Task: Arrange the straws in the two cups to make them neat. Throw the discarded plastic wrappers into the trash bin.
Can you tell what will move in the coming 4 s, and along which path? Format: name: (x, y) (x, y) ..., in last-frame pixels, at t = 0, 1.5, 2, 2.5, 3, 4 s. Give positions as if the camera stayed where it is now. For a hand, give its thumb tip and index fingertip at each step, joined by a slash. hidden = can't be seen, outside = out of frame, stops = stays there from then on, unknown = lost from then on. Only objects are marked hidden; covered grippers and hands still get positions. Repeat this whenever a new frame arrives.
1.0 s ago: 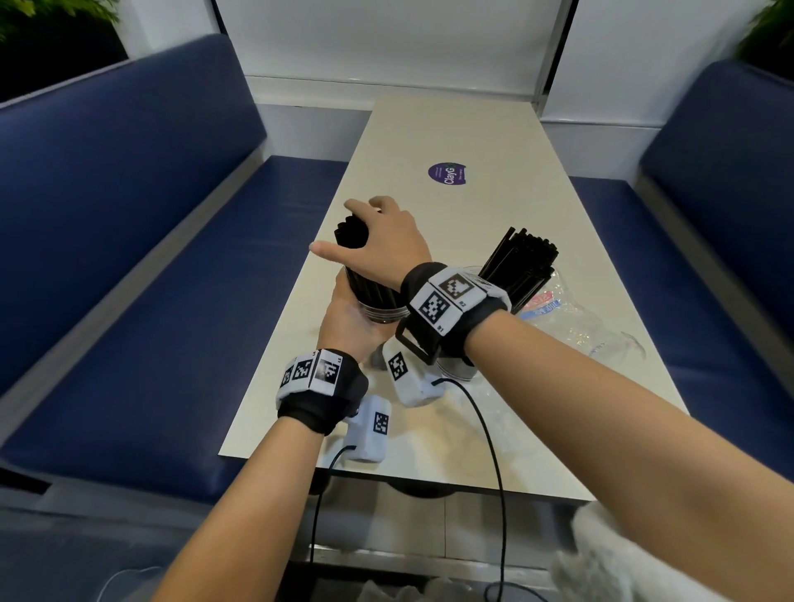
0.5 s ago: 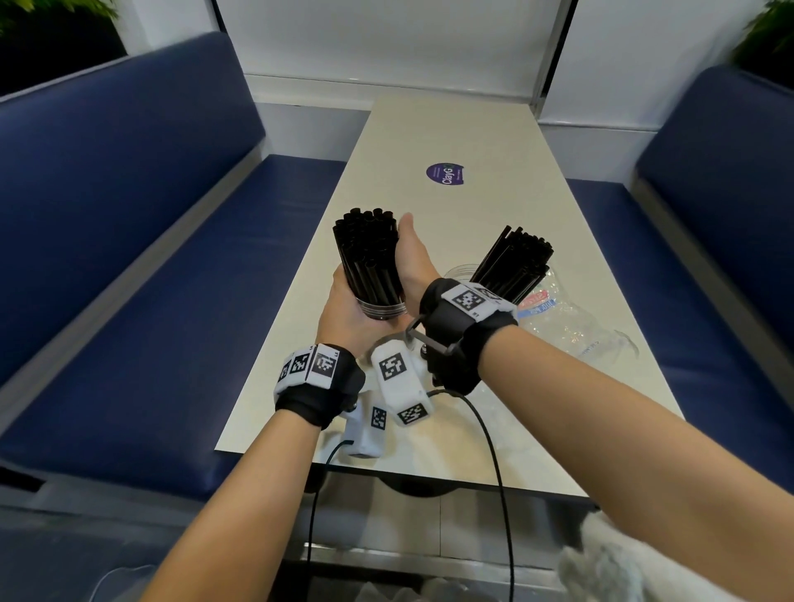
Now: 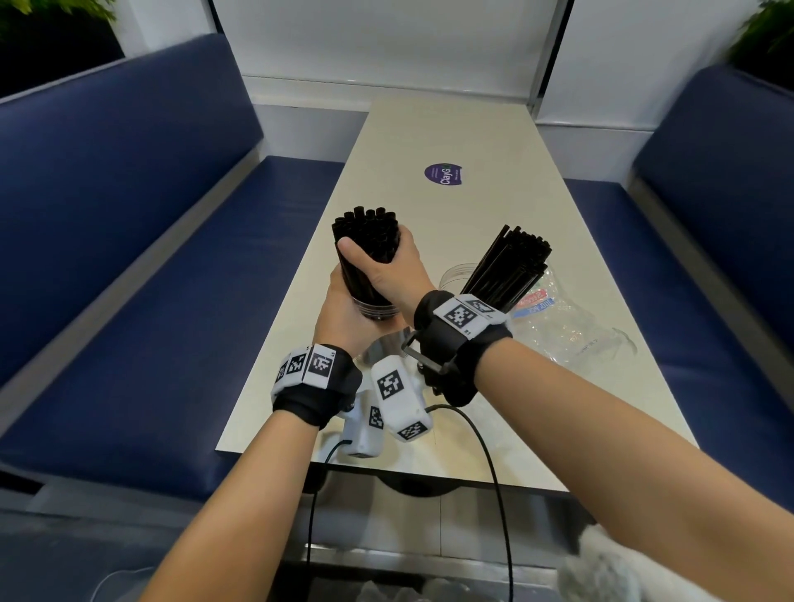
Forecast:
thick bunch of black straws: (367, 254) (372, 257) (384, 259) stops
clear plastic wrapper with colored label: (561, 320) (561, 320) (561, 320) (561, 320) (565, 337) (661, 393)
left hand: (404, 320)/(354, 256) (415, 319)/(371, 280) (407, 326)/(340, 275) (487, 377)/(466, 353) (565, 359)/(524, 355) (669, 384)/(631, 357)
right hand: (337, 242)/(374, 229) (401, 231)/(384, 246) (474, 197)/(466, 188) (612, 285)/(630, 266) (552, 407)/(562, 384) (620, 368)/(651, 360)

